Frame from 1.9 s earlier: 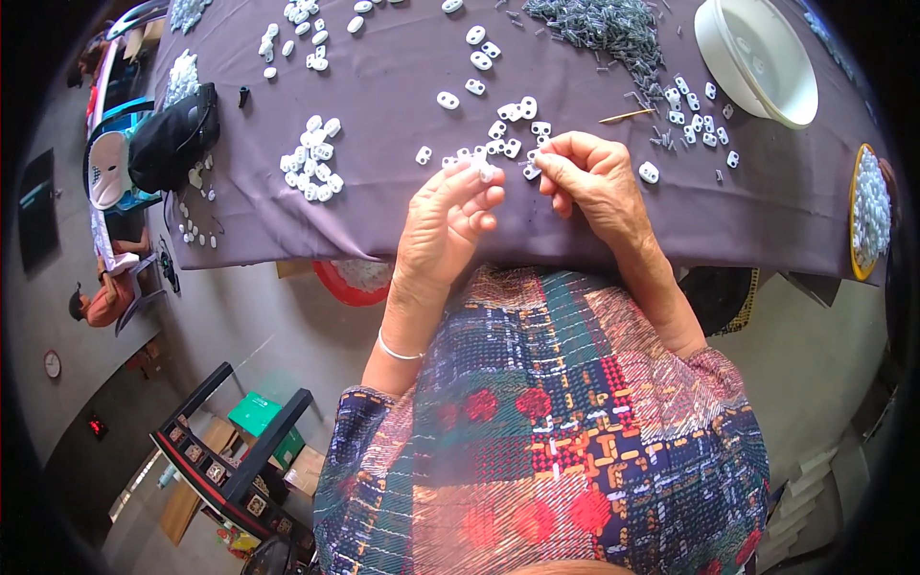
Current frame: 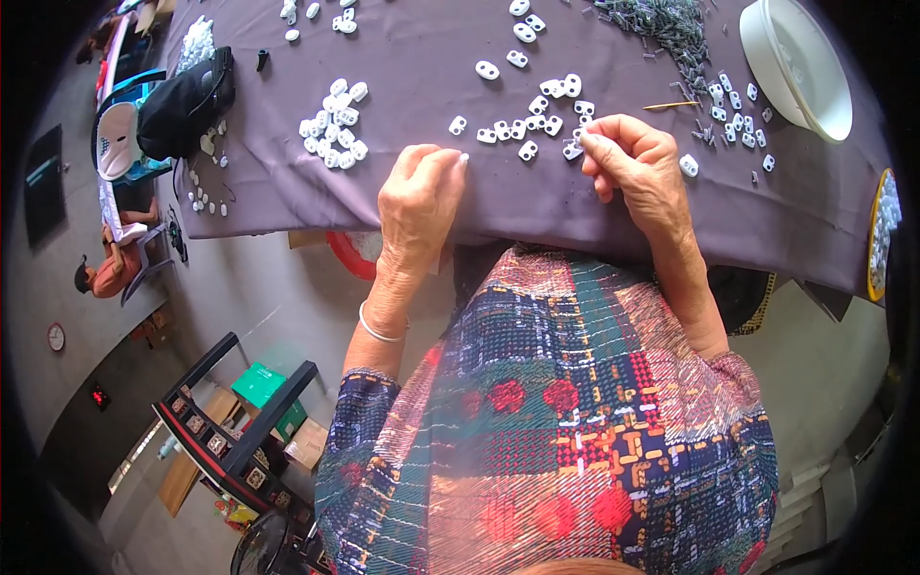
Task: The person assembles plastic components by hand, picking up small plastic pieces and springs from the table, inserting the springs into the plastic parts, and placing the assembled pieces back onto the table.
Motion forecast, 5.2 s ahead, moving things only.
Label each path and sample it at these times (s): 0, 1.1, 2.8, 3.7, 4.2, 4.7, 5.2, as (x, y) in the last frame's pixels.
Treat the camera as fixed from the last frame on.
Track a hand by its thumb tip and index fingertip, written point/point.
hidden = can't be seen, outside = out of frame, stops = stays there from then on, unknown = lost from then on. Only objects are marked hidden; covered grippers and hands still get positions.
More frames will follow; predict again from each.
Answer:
white oval plastic shell: (463, 158) (481, 163) (535, 184) stops
white two-hole plastic piece: (579, 137) (576, 140) (552, 172) (549, 176) stops
left hand: (459, 169)/(455, 158) (473, 168)/(466, 154) (527, 188)/(531, 178) unknown
right hand: (584, 136)/(580, 138) (580, 139)/(577, 144) (559, 169)/(559, 173) (559, 173)/(557, 179) (556, 173)/(552, 180) stops

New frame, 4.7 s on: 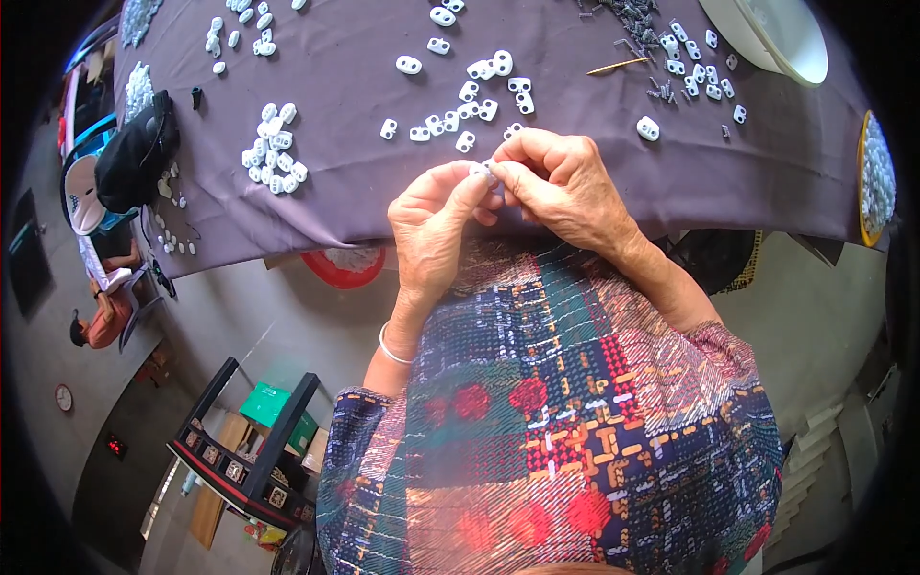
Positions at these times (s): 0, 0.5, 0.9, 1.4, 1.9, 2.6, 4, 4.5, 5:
left hand: (477, 178)/(482, 168) (477, 175)/(481, 166) (475, 170)/(481, 160) (458, 160)/(474, 152) (460, 163)/(479, 157) (462, 163)/(480, 158) (461, 164)/(476, 161) (455, 157)/(477, 158) (320, 128)/(312, 127)
right hand: (498, 160)/(496, 167) (495, 159)/(493, 164) (496, 155)/(495, 159) (486, 181)/(502, 150) (492, 176)/(499, 152) (489, 170)/(501, 159) (489, 178)/(492, 163) (490, 174)/(483, 144) (539, 73)/(534, 57)

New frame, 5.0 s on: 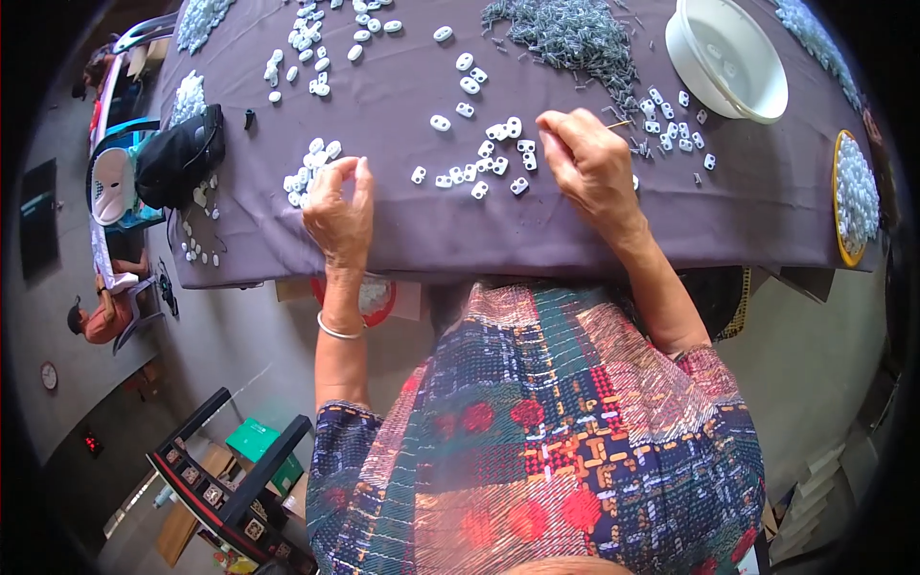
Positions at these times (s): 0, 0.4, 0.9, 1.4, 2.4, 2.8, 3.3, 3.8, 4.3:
white two-hole plastic piece: (464, 109) (464, 109) (462, 112) (523, 110) (552, 151) (526, 178) (518, 188) (510, 180) (512, 176)
small white plastic shell: (418, 175) (418, 175) hidden hidden hidden (516, 184) (512, 193) (509, 189) (511, 181)
left hand: (361, 166)/(354, 163) (383, 165)/(371, 156) (454, 173)/(451, 162) (449, 172)/(443, 162) (455, 170)/(449, 154) (501, 189)/(517, 188) (494, 194)/(507, 193) (494, 191)/(504, 187) (500, 189)/(507, 187)
right hand: (544, 135)/(541, 122) (516, 147)/(514, 129) (469, 114)/(474, 102) (541, 123)/(528, 107) (561, 158)/(557, 150) (534, 190)/(534, 177) (525, 202)/(521, 185) (519, 183)/(512, 186) (518, 186)/(516, 186)

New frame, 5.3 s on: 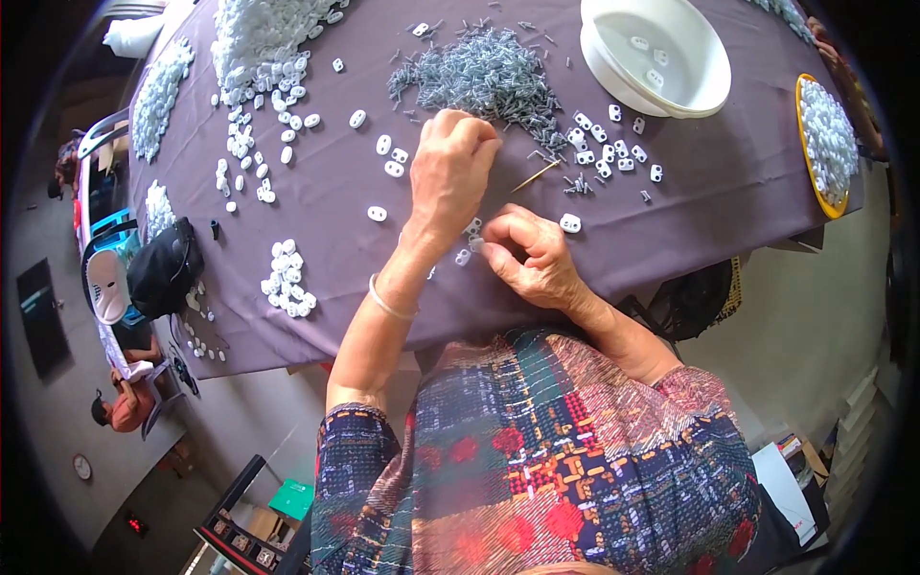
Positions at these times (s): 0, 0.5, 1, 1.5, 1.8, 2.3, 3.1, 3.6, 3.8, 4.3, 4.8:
white two-hole plastic piece: (476, 244) (463, 255) (461, 273) (463, 271) (463, 270) (459, 274) (462, 259) stops
small grey spring: hidden (445, 257) (452, 272) (456, 270) (455, 273) (452, 276) (456, 263) (459, 263) hidden hidden hidden
left hand: (488, 144)/(484, 133) (444, 266)/(435, 250) (453, 282)/(442, 264) (456, 280)/(445, 262) (456, 281)/(445, 264) (451, 282)/(444, 270) (450, 266)/(442, 248) (454, 269)/(449, 253) (452, 267)/(446, 251) (453, 271)/(442, 255) (448, 270)/(453, 261)
right hand: (485, 246)/(491, 240) (472, 252)/(471, 250) (467, 273)/(466, 270) (469, 270)/(469, 267) (471, 270)/(471, 268) (465, 275)/(465, 278) (465, 258)/(468, 263) stops

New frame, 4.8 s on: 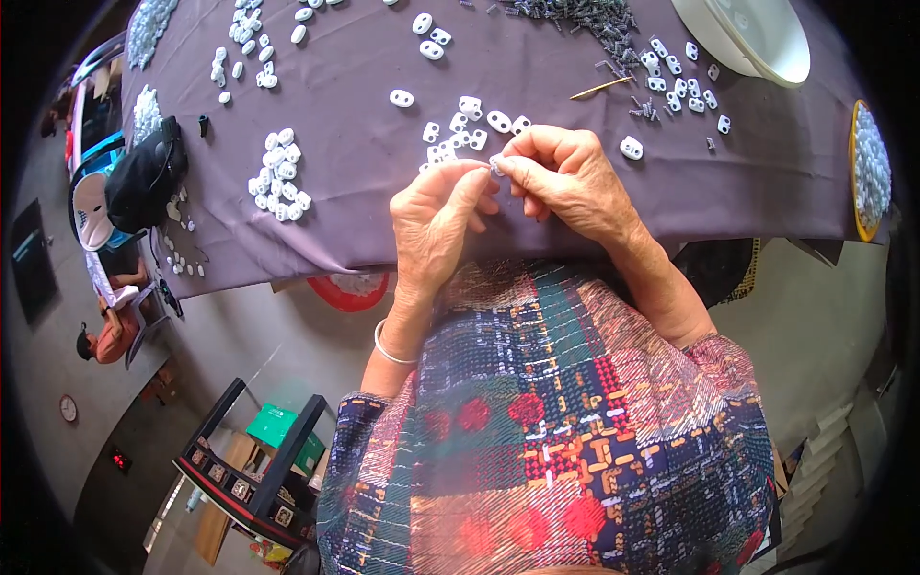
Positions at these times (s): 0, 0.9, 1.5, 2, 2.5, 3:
left hand: (480, 175)/(485, 168) (482, 171)/(489, 169) (483, 167)/(487, 167) (481, 174)/(487, 168) (484, 170)/(490, 162) (498, 165)/(505, 158)

